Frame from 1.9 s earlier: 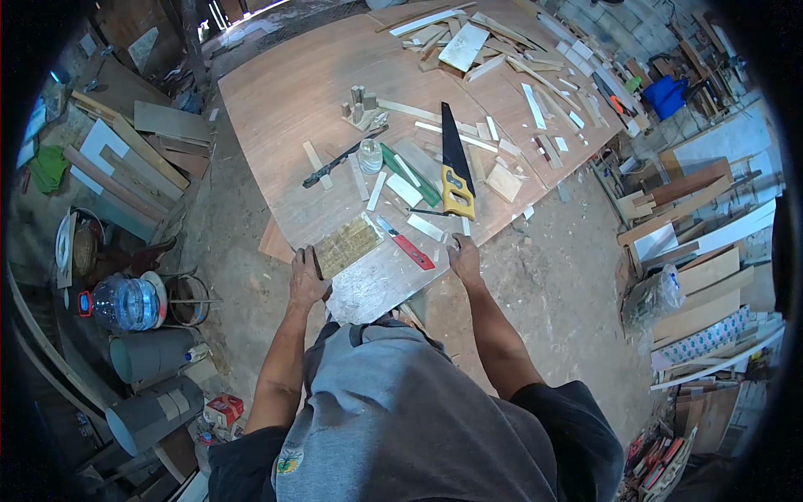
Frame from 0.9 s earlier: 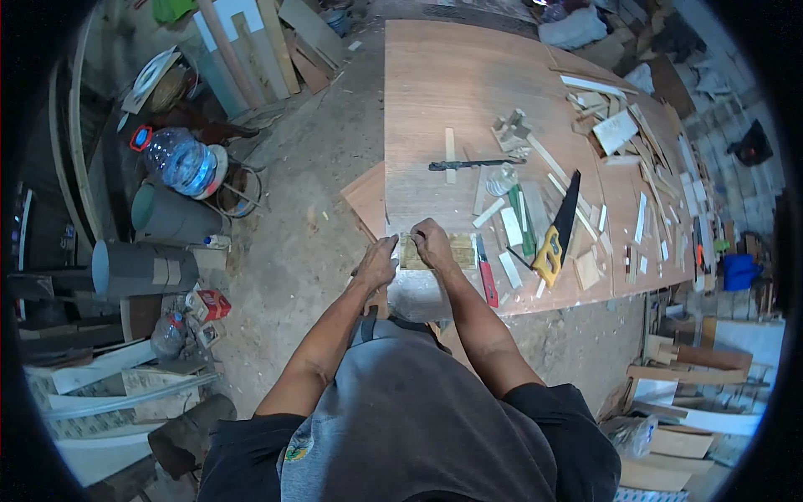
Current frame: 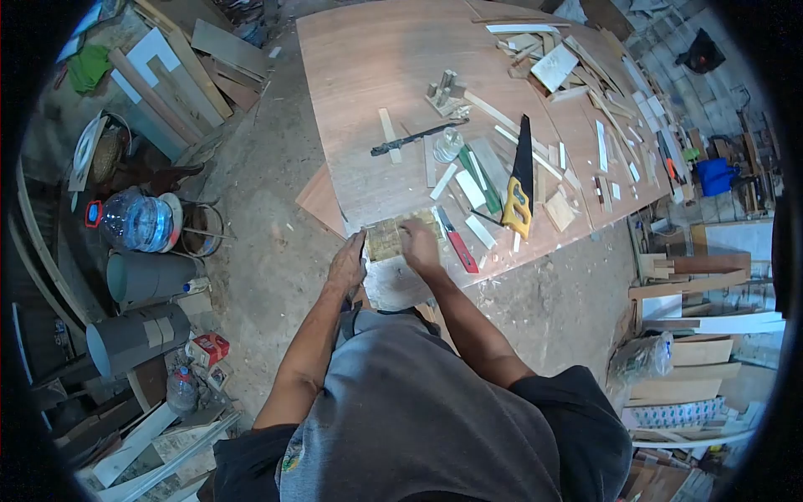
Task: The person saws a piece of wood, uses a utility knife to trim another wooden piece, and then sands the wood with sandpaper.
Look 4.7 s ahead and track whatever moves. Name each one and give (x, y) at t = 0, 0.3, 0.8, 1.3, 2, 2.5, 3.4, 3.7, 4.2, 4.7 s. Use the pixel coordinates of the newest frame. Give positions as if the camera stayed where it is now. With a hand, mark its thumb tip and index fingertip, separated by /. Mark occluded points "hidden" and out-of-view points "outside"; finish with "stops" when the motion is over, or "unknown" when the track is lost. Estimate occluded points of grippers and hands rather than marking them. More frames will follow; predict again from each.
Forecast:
left hand: (362, 260)/(362, 228) (363, 260)/(362, 228) (361, 259)/(361, 229) (355, 257)/(359, 230) (353, 255)/(359, 229) (356, 255)/(353, 224) (374, 218)/(374, 213) (441, 232)/(440, 226) (402, 246)/(402, 251) outside
right hand: (403, 234)/(402, 226) (453, 251)/(452, 247) (422, 246)/(425, 244) (377, 229)/(384, 230) (377, 228)/(384, 233) (396, 235)/(400, 238) (488, 296)/(489, 294) (469, 304)/(471, 303) (457, 384)/(455, 387) (500, 326)/(500, 324)

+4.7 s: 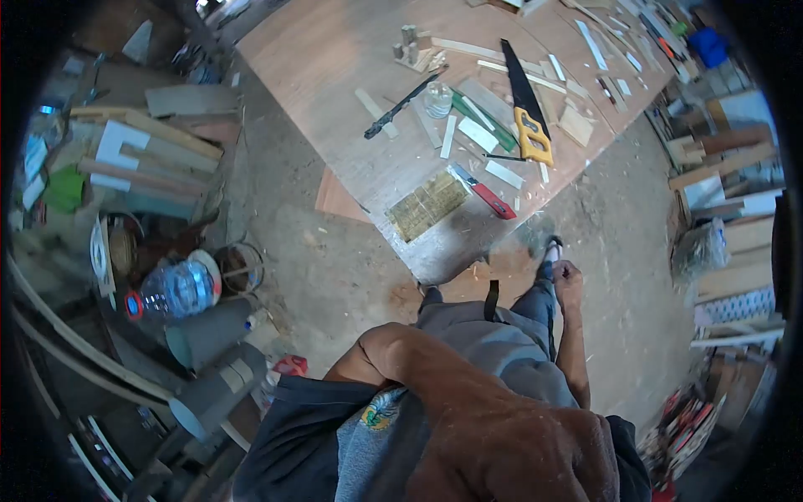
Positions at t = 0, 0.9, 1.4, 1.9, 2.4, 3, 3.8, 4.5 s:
short tan wooden strip: (458, 179) (458, 179) (450, 180) (444, 197) (431, 194) (427, 189) (424, 198) (416, 201)
short white wooden strip: (448, 136) (448, 136) (448, 136) (448, 136) (448, 136) (448, 136) (447, 154) (427, 217)
left hand: outside (433, 219)/(388, 212) (425, 224)/(387, 210) (437, 210)/(428, 196) (424, 211)/(418, 202) (418, 202)/(415, 198) (417, 214)/(409, 206) (423, 229)/(417, 222)
right hand: (554, 266)/(553, 264) (476, 159)/(469, 149) (466, 178)/(460, 172) (464, 198)/(458, 190) (457, 186)/(446, 180) (455, 188)/(443, 177) (459, 147)/(448, 142) (441, 209)/(435, 206)

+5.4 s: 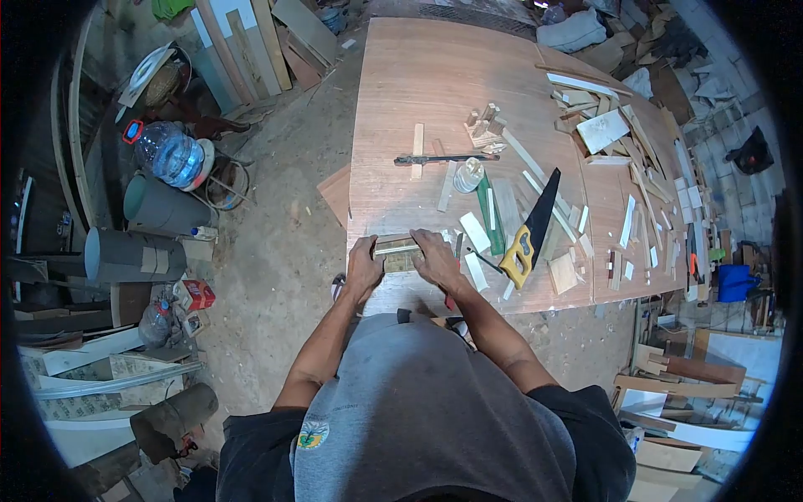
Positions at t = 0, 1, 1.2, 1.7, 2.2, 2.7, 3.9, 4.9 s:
handsaw with yellow handle: (533, 232) (533, 232) (533, 232) (533, 232) (533, 232) (533, 232) (574, 233) (572, 240)
short white wooden strip: (397, 250) (396, 252) (396, 251) (397, 252) (397, 252) (397, 252) (397, 252) (401, 231)
wide pale wooden board: (507, 208) (507, 208) (507, 208) (507, 208) (507, 208) (507, 208) (507, 208) (526, 256)
left hand: (380, 256)/(375, 236) (373, 257)/(371, 248) (373, 258)/(372, 247) (364, 263)/(360, 252) (366, 268)/(364, 258) (363, 264)/(356, 261) (338, 268)/(335, 272) (388, 240)/(389, 226)
right hand: (416, 259)/(415, 232) (423, 253)/(421, 246) (423, 254)/(421, 245) (479, 244)/(483, 237) (477, 247)/(486, 233) (463, 263)/(478, 246) (576, 271)/(590, 271) (530, 274)/(528, 266)

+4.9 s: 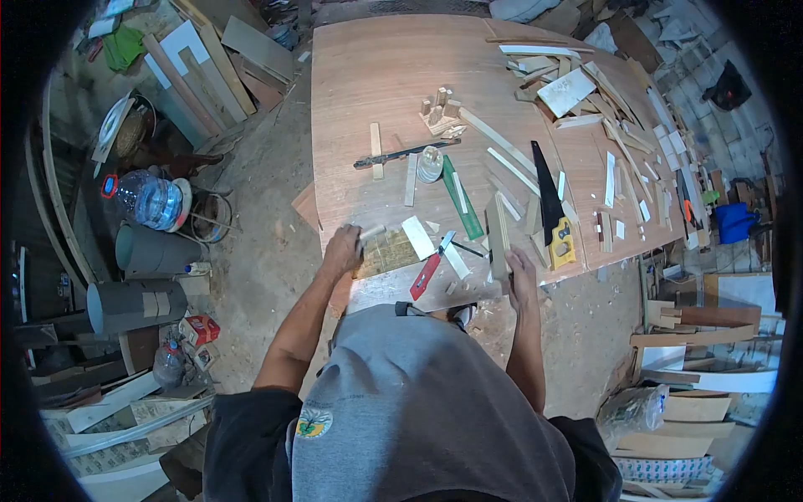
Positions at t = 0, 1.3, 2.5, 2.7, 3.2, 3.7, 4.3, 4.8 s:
wooden block faced with sandpaper: (388, 251) (383, 247) (367, 252) (367, 256) (374, 255) (383, 261) (376, 263) (368, 265)
short tan wooden strip: (369, 232) (351, 214) stops
short white wooden strip: (373, 233) (357, 225) stops
wide pale wooden board: (498, 236) (455, 258) (402, 236) (402, 236) (402, 236) (402, 236) (402, 236) (421, 237)
left hand: (360, 244)/(358, 231) (360, 277)/(344, 233) (345, 278)/(321, 241) (339, 280)/(334, 266) (331, 265)/(321, 247) (334, 260)/(344, 261) (337, 271)/(342, 266) (336, 276)/(328, 273)
right hand: (506, 253)/(505, 245) (459, 286)/(460, 263) (400, 244)/(392, 221) (398, 252)/(392, 236) (411, 268)/(409, 254) (425, 240)/(420, 244) (414, 246)/(409, 249) (422, 256)/(429, 238)

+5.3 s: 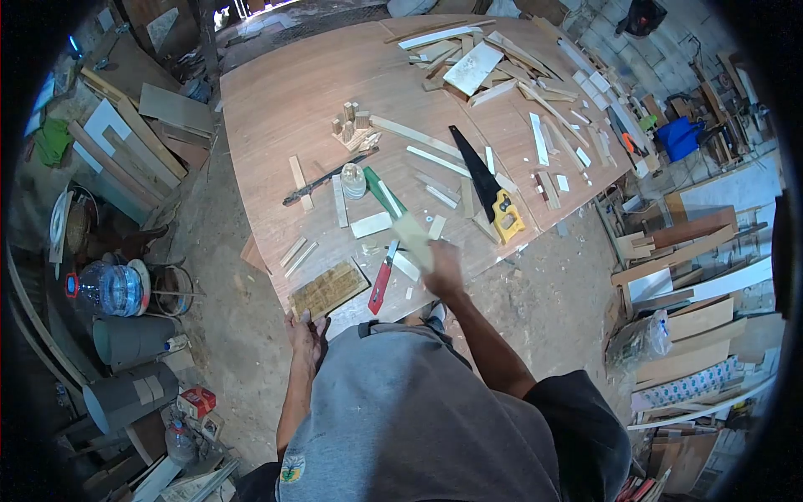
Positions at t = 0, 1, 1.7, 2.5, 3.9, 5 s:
wooden block faced with sandpaper: (330, 290) (323, 279) (330, 277) (328, 284) (337, 279) (346, 284)
wide pale wooden board: (415, 242) (464, 242) stops
thin white wooden stick: (390, 198) (383, 263) (345, 277) (346, 292) (350, 276) (354, 276)
left hand: (304, 311)/(294, 309) (297, 304)/(308, 304) (315, 300)/(323, 302) (317, 307)/(320, 304) (350, 308)/(323, 281) (361, 310)/(325, 259)
right hand: (425, 266)/(428, 242) (404, 258)/(400, 251) (356, 273)/(352, 266) (358, 268)/(355, 269) (359, 265)/(352, 266) (347, 266)/(342, 263)

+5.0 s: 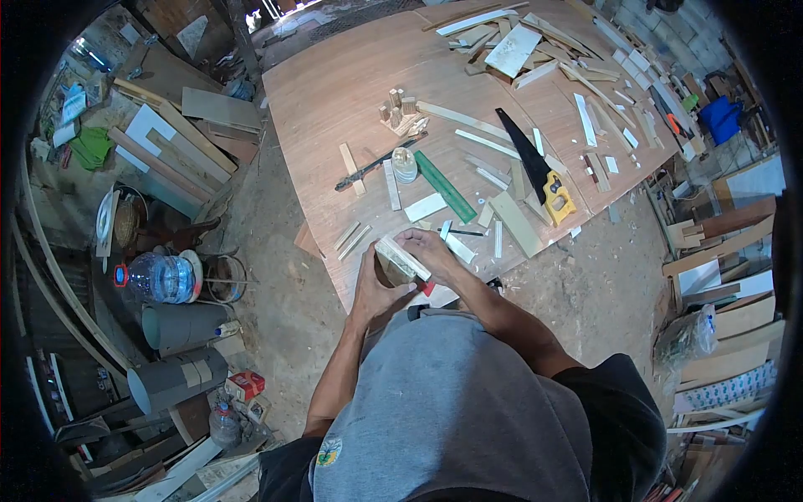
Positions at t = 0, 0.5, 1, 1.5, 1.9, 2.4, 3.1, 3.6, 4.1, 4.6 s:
thin white wooden stick: (406, 256) (405, 247) (402, 239) (402, 247) (398, 244) (392, 246) (365, 237) (351, 264) (350, 272) (350, 273)
left hand: (412, 289)/(377, 239) (413, 280)/(375, 232) (412, 273)/(374, 230) (389, 260)/(383, 230) (384, 265)/(378, 239) (380, 266)/(375, 242) (371, 254)/(368, 246) (356, 272)/(363, 269) (360, 278)/(364, 282) (365, 276)/(367, 283)
right hand: (399, 245)/(395, 243) (405, 241)/(399, 240) (400, 253)/(397, 243) (407, 262)/(401, 241) (414, 259)/(408, 238) (409, 257)/(402, 237) (387, 245)/(386, 210) (415, 256)/(416, 242) (416, 254)/(415, 245) (417, 253)/(420, 238)

